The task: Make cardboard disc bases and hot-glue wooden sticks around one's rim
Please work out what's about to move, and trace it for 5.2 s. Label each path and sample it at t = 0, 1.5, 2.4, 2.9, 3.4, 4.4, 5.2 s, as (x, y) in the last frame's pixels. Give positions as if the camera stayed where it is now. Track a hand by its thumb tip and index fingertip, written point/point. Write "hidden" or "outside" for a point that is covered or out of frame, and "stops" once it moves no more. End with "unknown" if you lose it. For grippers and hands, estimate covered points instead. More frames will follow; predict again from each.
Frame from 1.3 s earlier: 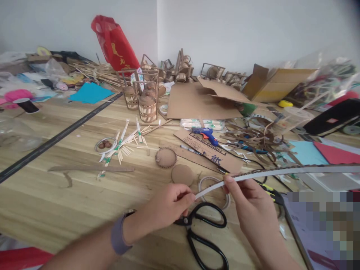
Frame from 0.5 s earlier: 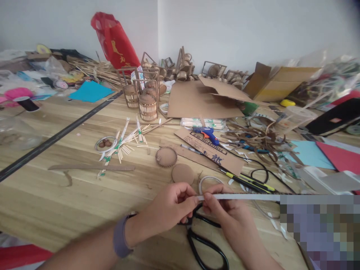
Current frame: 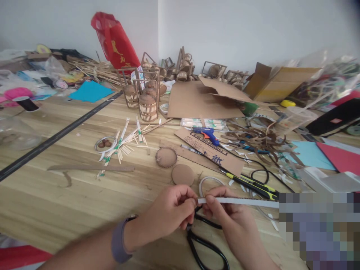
corrugated cardboard strip: (267, 202) (270, 193) (246, 172) (226, 174) (219, 172) (216, 174) (224, 178)
white tape backing strip: (264, 203) (267, 196) (246, 170) (226, 172) (219, 171) (216, 172) (226, 176)
left hand: (197, 203)/(195, 208) (199, 208)/(194, 210) (194, 200)/(189, 202) (195, 206)/(192, 208) (197, 209)/(192, 210) (196, 211)/(192, 213) (200, 210)/(197, 192)
right hand: (206, 194)/(205, 202) (204, 194)/(206, 204) (205, 193)/(216, 217) (206, 207)/(202, 208) (207, 207)/(203, 211) (206, 207)/(209, 218) (209, 188)/(205, 192)

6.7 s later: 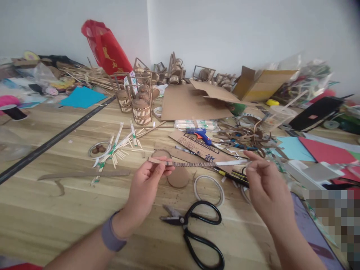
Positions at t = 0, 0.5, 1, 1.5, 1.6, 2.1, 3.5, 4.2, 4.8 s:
corrugated cardboard strip: (194, 164) (181, 156) (184, 162) (193, 181) (194, 184) (186, 181) (208, 166) (205, 174) (239, 197)
plain cardboard disc: (178, 177) (178, 177) (178, 177) (178, 177) (178, 177) (178, 177) (167, 162) (174, 198) (180, 185)
black scissors: (196, 227) (196, 227) (196, 227) (196, 227) (196, 227) (196, 227) (199, 187) (207, 182) (207, 173)
left hand: (166, 162)/(167, 160) (156, 153)/(155, 153) (161, 158)/(161, 157) (179, 173)/(177, 172) (182, 176)/(179, 174) (181, 174)/(175, 168) (164, 158)/(166, 160) (179, 184)/(174, 187) (179, 180)/(181, 182)

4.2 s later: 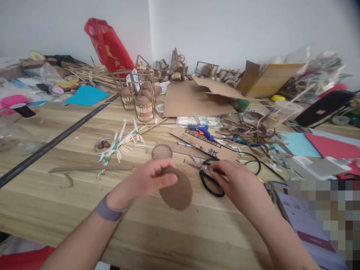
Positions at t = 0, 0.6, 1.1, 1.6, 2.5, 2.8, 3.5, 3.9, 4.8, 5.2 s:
corrugated cardboard strip: (207, 168) (240, 190) (243, 192) (242, 191) (243, 192) (244, 192) (245, 192) (245, 191) (246, 194) (218, 193)
plain cardboard disc: (176, 189) (182, 178) (189, 190) (188, 172) (182, 179) (182, 174) (186, 184) stops
black scissors: (209, 175) (209, 166) stops
left hand: (181, 176)/(176, 179) (181, 172)/(183, 175) (171, 182)/(185, 188) (180, 168)/(175, 178) (177, 173)/(178, 176) (176, 169)/(176, 172) (180, 179)/(182, 180) (180, 180)/(181, 180) (181, 182)/(182, 183) (183, 182)/(185, 185)
right hand: (211, 171)/(210, 171) (199, 190)/(199, 193) (205, 192)/(199, 195) (200, 190)/(199, 194) (199, 190)/(198, 194) (203, 190)/(200, 195) (202, 192)/(200, 195) (202, 191)/(201, 195) (199, 190)/(196, 188) (201, 189)/(193, 179)

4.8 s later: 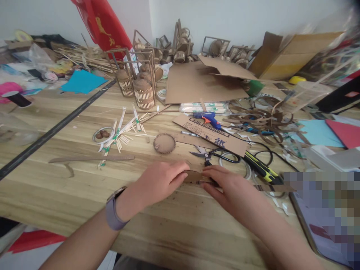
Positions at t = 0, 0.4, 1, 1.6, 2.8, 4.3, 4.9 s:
corrugated cardboard strip: (259, 187) (226, 186) (245, 188) (253, 193) (252, 190) (212, 193) (211, 194)
plain cardboard disc: (191, 177) (192, 177) (188, 176) (190, 176) (192, 177) (204, 171) (198, 166)
left hand: (184, 174)/(186, 174) (187, 174)/(189, 177) (176, 181)/(173, 178) (175, 176)/(172, 180) (175, 177)/(171, 178) (191, 169)/(191, 180) (201, 171)/(198, 164)
right hand: (204, 181)/(201, 180) (209, 184)/(199, 172) (198, 178)/(195, 178) (201, 178)/(199, 180) (202, 179)/(205, 185) (207, 174)/(204, 179) (208, 170)/(207, 160)

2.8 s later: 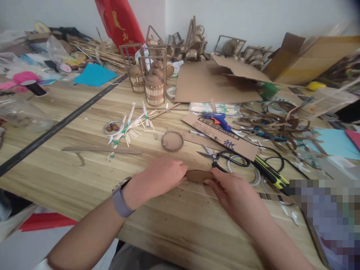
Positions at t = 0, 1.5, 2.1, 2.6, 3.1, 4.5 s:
corrugated cardboard strip: (263, 196) (222, 194) (221, 195) (237, 166) (236, 167) (231, 172)
plain cardboard disc: (199, 176) (214, 171) (208, 166) (190, 144) (194, 150) (195, 162)
left hand: (182, 175)/(178, 176) (202, 168)/(199, 179) (212, 171)/(207, 164) (193, 148)/(191, 146) (197, 154)/(196, 148) (208, 170)/(206, 162)
right hand: (209, 179)/(212, 186) (217, 174)/(213, 180) (219, 171)/(217, 161) (212, 172)/(210, 172) (223, 168)/(218, 165) (207, 176)/(205, 181)

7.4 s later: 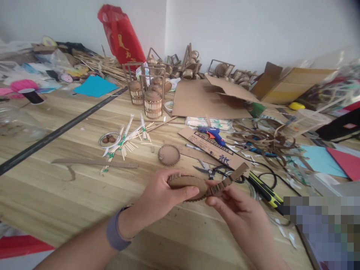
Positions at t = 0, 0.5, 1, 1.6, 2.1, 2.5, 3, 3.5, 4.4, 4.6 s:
corrugated cardboard strip: (214, 191) (213, 194) (211, 195) (209, 191) (206, 196) (205, 197) (205, 194) (204, 200) (194, 201) (192, 203)
plain cardboard disc: (188, 186) (191, 191) (192, 194) (191, 195) (189, 196) (189, 196) (190, 197) (192, 201) (192, 206) (191, 208)
left hand: (200, 189)/(199, 185) (199, 195)/(188, 199) (199, 200)/(186, 201) (199, 200)/(191, 201) (197, 192)/(192, 196) (197, 193)/(190, 195) (197, 201)/(191, 205) (202, 207)/(189, 209) (201, 211)/(191, 212) (198, 214)/(188, 212)
right hand: (206, 194)/(206, 190) (213, 193)/(215, 195) (210, 197)/(210, 199) (204, 198)/(204, 202) (205, 197)/(205, 200) (204, 197)/(204, 200) (201, 203)/(197, 204) (209, 200)/(208, 195) (206, 205)/(197, 204) (203, 207)/(196, 205)

